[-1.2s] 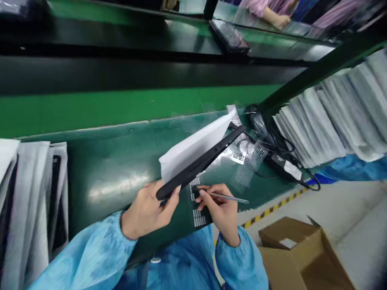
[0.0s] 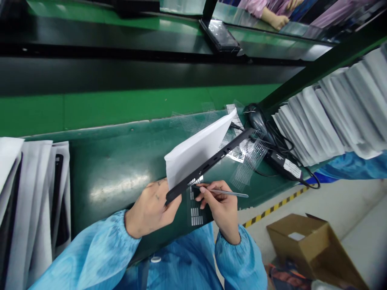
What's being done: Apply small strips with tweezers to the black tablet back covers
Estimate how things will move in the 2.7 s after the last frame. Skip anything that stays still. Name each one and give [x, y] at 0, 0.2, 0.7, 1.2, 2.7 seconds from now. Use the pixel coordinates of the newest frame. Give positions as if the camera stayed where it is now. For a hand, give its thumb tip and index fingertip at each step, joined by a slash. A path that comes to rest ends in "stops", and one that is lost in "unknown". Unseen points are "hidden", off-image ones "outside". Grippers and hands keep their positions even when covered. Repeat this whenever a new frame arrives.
metal tweezers: [225, 192] [224, 192] [222, 193] [221, 192] [214, 202]
black tablet cover with white sleeve: [206, 158] [204, 157] [204, 158] [204, 157] [189, 152]
left hand: [177, 189]/[179, 193] [177, 189]/[177, 192] [176, 190]/[178, 192] [177, 188]/[178, 192] [175, 185]/[176, 184]
right hand: [202, 188]/[210, 190] [203, 188]/[209, 190] [201, 190]/[209, 191] [200, 187]/[207, 190] [191, 191]/[198, 195]

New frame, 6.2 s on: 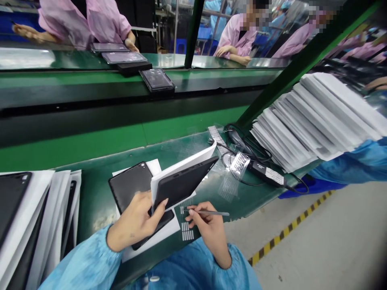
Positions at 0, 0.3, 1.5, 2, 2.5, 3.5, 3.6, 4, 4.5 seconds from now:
black tablet cover with white sleeve: [183, 177] [180, 178] [177, 180] stops
left hand: [166, 202]/[166, 202] [164, 204]/[162, 209] [165, 204]/[165, 214] stops

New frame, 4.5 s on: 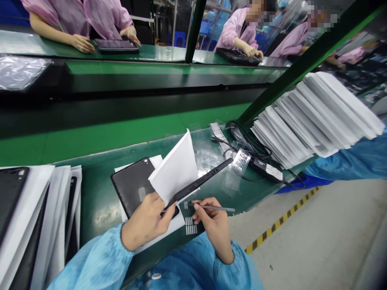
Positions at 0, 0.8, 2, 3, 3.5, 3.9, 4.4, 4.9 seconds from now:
metal tweezers: [213, 208] [228, 243] [217, 202] [214, 208] [214, 209] [214, 209] [214, 210] [230, 221]
black tablet cover with white sleeve: [183, 176] [181, 174] [176, 171] [176, 170] [176, 170] [177, 170] [177, 170] [174, 168]
left hand: [175, 202]/[173, 211] [174, 200]/[172, 209] [173, 198]/[170, 203] [173, 196]/[168, 207] [173, 196]/[168, 207] [173, 197]/[165, 210] stops
right hand: [196, 204]/[201, 206] [203, 223]/[204, 227] [199, 192]/[203, 197] [198, 204]/[204, 205] [197, 206]/[205, 207] [197, 205]/[204, 208] [198, 205]/[205, 207] [211, 215]/[219, 217]

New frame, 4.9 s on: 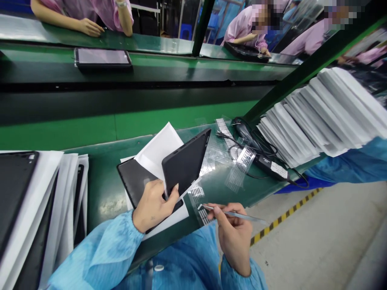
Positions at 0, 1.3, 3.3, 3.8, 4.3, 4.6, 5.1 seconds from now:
metal tweezers: [235, 214] [209, 211] hidden [226, 203] [233, 208] stops
black tablet cover with white sleeve: [179, 161] [175, 164] [159, 174] stops
black tablet cover with white sleeve: [14, 197] [14, 197] outside [92, 200] [181, 170] [193, 182] [205, 185]
left hand: [177, 187]/[170, 199] [176, 188]/[170, 200] outside unknown
right hand: [215, 207]/[223, 210] [189, 202]/[196, 206] unknown

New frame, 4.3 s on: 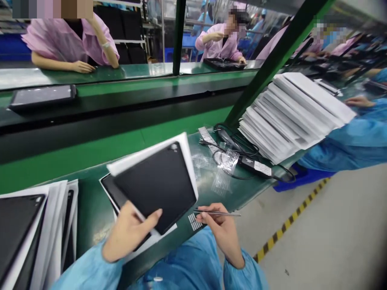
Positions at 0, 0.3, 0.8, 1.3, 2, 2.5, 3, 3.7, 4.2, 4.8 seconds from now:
metal tweezers: [216, 213] [217, 213] [218, 213] [218, 213] [219, 214] [219, 214] [225, 207] [221, 205] stops
black tablet cover with white sleeve: [157, 184] [174, 193] [181, 196] [181, 195] [170, 196] [172, 194] [177, 191] [179, 194] stops
left hand: [159, 208]/[158, 197] [173, 213]/[174, 207] [177, 215]/[180, 221] [176, 214]/[181, 220] [170, 225]/[173, 219] [176, 218]/[175, 217] [178, 216]/[178, 208] [176, 217]/[181, 219] [175, 216]/[181, 215] [178, 217]/[179, 220]
right hand: [204, 212]/[208, 211] [204, 213]/[209, 214] [205, 212]/[210, 214] [205, 213]/[209, 214] [205, 213]/[211, 216] [204, 213]/[209, 215] [214, 203]/[220, 206] [206, 201]/[212, 203] stops

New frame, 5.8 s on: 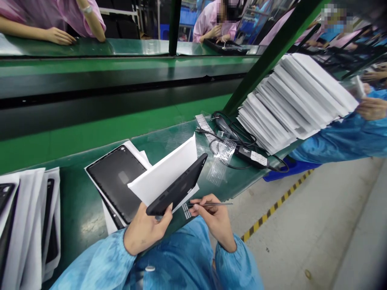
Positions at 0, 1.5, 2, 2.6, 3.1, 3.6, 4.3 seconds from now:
metal tweezers: [212, 204] [212, 208] [205, 211] stops
black tablet cover with white sleeve: [173, 180] [165, 179] [161, 178] stops
left hand: [171, 208]/[173, 212] [169, 204]/[169, 192] stops
right hand: [196, 204]/[201, 205] [200, 204]/[206, 206] [190, 205]/[196, 209] [188, 206]/[195, 209] stops

